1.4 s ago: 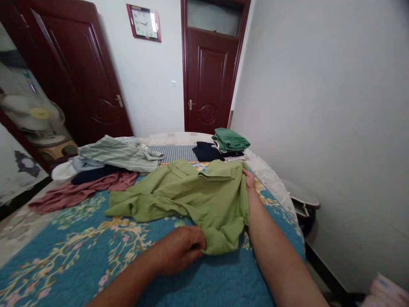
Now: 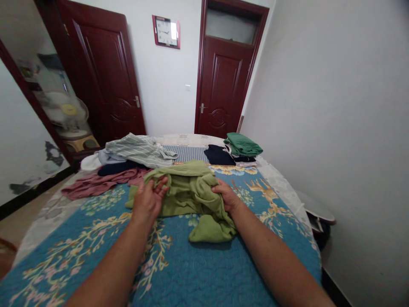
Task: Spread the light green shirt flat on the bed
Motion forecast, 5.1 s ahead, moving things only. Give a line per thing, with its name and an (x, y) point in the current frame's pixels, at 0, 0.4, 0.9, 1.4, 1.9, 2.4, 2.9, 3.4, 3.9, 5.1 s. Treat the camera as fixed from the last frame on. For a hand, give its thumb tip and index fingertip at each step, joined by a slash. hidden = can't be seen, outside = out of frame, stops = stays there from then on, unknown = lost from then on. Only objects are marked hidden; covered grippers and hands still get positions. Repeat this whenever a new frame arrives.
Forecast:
light green shirt: (189, 194) (185, 193) (184, 198) (185, 208) (197, 197) (198, 203) (180, 202) (181, 201) (177, 201) (173, 201)
right hand: (210, 192)/(205, 183) (198, 194)/(192, 190) (183, 216)/(177, 216) (208, 197)/(201, 187) (234, 166)/(241, 150) (229, 181)/(233, 172) (240, 177)/(241, 179) (236, 182)/(236, 183) (237, 177)/(239, 176) (228, 182)/(226, 174)

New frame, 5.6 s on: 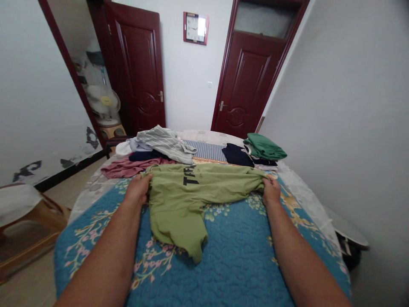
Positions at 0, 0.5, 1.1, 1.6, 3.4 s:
right hand: (263, 178)/(264, 174) (262, 177)/(264, 172) (264, 180)/(269, 171) (274, 180)/(274, 174) (270, 180)/(271, 173)

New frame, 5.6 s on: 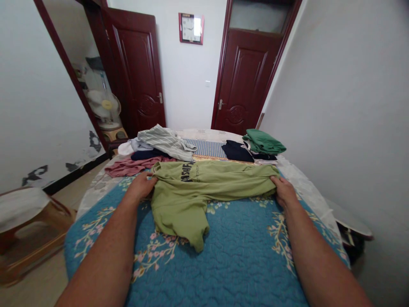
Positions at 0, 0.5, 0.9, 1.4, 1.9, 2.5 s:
left hand: (159, 179)/(157, 176) (158, 169)/(158, 165) unknown
right hand: (269, 177)/(269, 176) (277, 175)/(280, 168) unknown

